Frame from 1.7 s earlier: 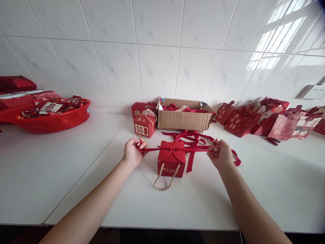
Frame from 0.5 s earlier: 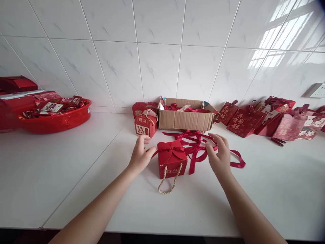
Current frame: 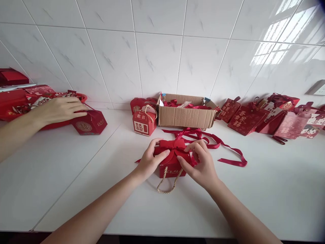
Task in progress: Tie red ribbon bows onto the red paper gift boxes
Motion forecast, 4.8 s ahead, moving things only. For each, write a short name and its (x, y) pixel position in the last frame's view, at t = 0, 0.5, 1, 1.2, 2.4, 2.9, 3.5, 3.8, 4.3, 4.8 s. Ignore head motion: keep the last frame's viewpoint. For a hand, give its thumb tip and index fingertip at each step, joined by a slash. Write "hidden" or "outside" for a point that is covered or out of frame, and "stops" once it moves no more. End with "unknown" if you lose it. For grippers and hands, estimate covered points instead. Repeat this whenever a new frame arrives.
left hand: (169, 149)/(165, 141) (170, 149)/(167, 143) (162, 142)/(159, 144) (162, 147)/(160, 149) (167, 152)/(165, 155) (166, 152)/(150, 154) (167, 152)/(150, 154) (167, 152)/(159, 154) (167, 156)/(169, 148) (167, 155)/(170, 149)
right hand: (181, 158)/(186, 155) (181, 156)/(187, 160) (190, 147)/(187, 147) (191, 145)/(189, 149) (187, 152)/(191, 162) (190, 151)/(199, 161) (191, 158)/(203, 164) (191, 158)/(203, 163) (192, 152)/(202, 159) (192, 151)/(201, 158)

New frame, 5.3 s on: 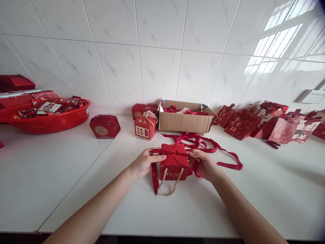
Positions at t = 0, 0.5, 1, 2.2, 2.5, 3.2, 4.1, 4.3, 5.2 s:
red gift box with gold rope handle: (175, 163) (173, 162) (178, 161) (184, 163) stops
red satin ribbon: (175, 153) (174, 151) (178, 150) (184, 146) (185, 146) (179, 147) (179, 148) (180, 148) (181, 151)
left hand: (167, 157)/(169, 153) (165, 154)/(163, 150) (166, 154)/(168, 150) (183, 137)/(180, 139) (185, 138)/(182, 139) (174, 144)/(167, 145) (174, 145)/(168, 147) (174, 146)/(170, 146) (193, 141)/(195, 130)
right hand: (190, 154)/(200, 159) (192, 149)/(192, 155) (197, 149)/(196, 156) (196, 164)/(203, 170) (186, 145)/(186, 145) (184, 147)/(188, 152) (186, 146)/(190, 153) (184, 146)/(186, 152) (181, 153)/(182, 160)

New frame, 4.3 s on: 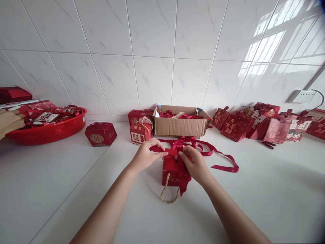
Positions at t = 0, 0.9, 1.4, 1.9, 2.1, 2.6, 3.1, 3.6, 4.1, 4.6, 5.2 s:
red gift box with gold rope handle: (176, 169) (176, 169) (178, 174) (172, 175) (171, 175) (172, 176) (171, 175) (171, 176) (171, 176) (171, 176) (167, 177)
red satin ribbon: (174, 153) (174, 157) (176, 156) (174, 155) (175, 156) (176, 157) (176, 155) (175, 157) (175, 157) (174, 158) (172, 160)
left hand: (168, 152)/(164, 152) (186, 146)/(188, 135) (176, 155)/(174, 151) (172, 154)/(172, 154) (175, 158)/(172, 154) (176, 159)/(171, 157) (176, 158)/(173, 155) (175, 159)/(173, 157) (175, 158)/(174, 156) (174, 160)/(176, 154) (169, 157)/(174, 151)
right hand: (178, 151)/(181, 157) (175, 159)/(176, 166) (175, 156)/(177, 167) (176, 156)/(175, 158) (176, 157)/(181, 154) (179, 156)/(185, 156) (178, 157)/(177, 156) (179, 158)/(177, 157) (177, 161)/(173, 157) (177, 161)/(175, 161) (173, 162)/(171, 168)

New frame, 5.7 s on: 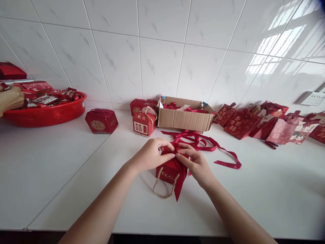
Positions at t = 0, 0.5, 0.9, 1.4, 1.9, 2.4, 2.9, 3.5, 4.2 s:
red satin ribbon: (176, 153) (175, 152) (175, 153) (171, 154) (169, 157) stops
left hand: (174, 154)/(174, 153) (170, 151)/(174, 153) (170, 151)/(174, 152) (169, 151)/(173, 153) (169, 151)/(174, 154) (168, 149)/(174, 146) (169, 144)/(172, 148) (167, 155)/(169, 154) (171, 149)/(169, 152)
right hand: (177, 154)/(173, 155) (184, 155)/(181, 146) (187, 159)/(183, 146) (181, 151)/(170, 151) (183, 154)/(165, 154) (183, 157)/(166, 162) (183, 156)/(166, 164) (181, 157)/(167, 164) (182, 160)/(167, 163)

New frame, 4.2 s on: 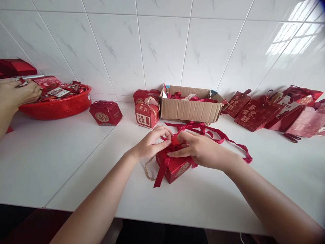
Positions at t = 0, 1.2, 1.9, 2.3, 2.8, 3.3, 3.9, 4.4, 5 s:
red satin ribbon: (172, 150) (171, 152) (172, 151) (172, 150) (177, 145) (179, 146) stops
left hand: (172, 141)/(169, 145) (175, 147)/(168, 156) (174, 144)/(168, 147) (172, 144)/(163, 145) (178, 141)/(164, 146) (180, 145)/(161, 145) stops
right hand: (184, 153)/(168, 156) (186, 151)/(168, 157) (185, 152)/(167, 156) (187, 153)/(167, 157) (185, 144)/(180, 144) (187, 144)/(182, 145) (189, 142)/(186, 142) (187, 149)/(181, 145) (186, 145)/(191, 150)

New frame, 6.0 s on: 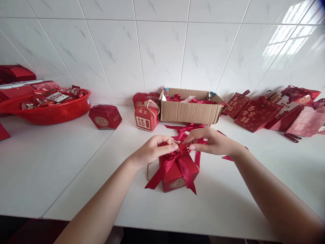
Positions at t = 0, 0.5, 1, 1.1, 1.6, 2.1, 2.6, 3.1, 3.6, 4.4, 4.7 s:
red gift box with gold rope handle: (178, 170) (177, 172) (176, 163) (177, 163) (182, 167) (182, 169) (182, 171) (182, 172) (184, 175) (185, 179) (186, 180)
red satin ribbon: (178, 153) (178, 154) (177, 146) (178, 146) (185, 150) (187, 149) (188, 153) (188, 155) (190, 156) (191, 158) (192, 159)
left hand: (178, 145)/(174, 155) (177, 153)/(169, 153) (176, 145)/(170, 144) (177, 147)/(171, 145) (184, 151)/(177, 151) (185, 147)/(175, 149) (188, 155)/(176, 151) (188, 157)/(176, 152) (190, 158)/(175, 154) (194, 164)/(181, 156) (194, 165)/(180, 157)
right hand: (191, 151)/(185, 148) (192, 153)/(186, 147) (192, 139)/(187, 144) (194, 141)/(189, 145) (194, 144)/(191, 142) (194, 147)/(193, 142) (199, 149)/(202, 146) (203, 148)/(213, 159) (200, 149)/(207, 154) (197, 150)/(190, 149) (200, 149)/(197, 148)

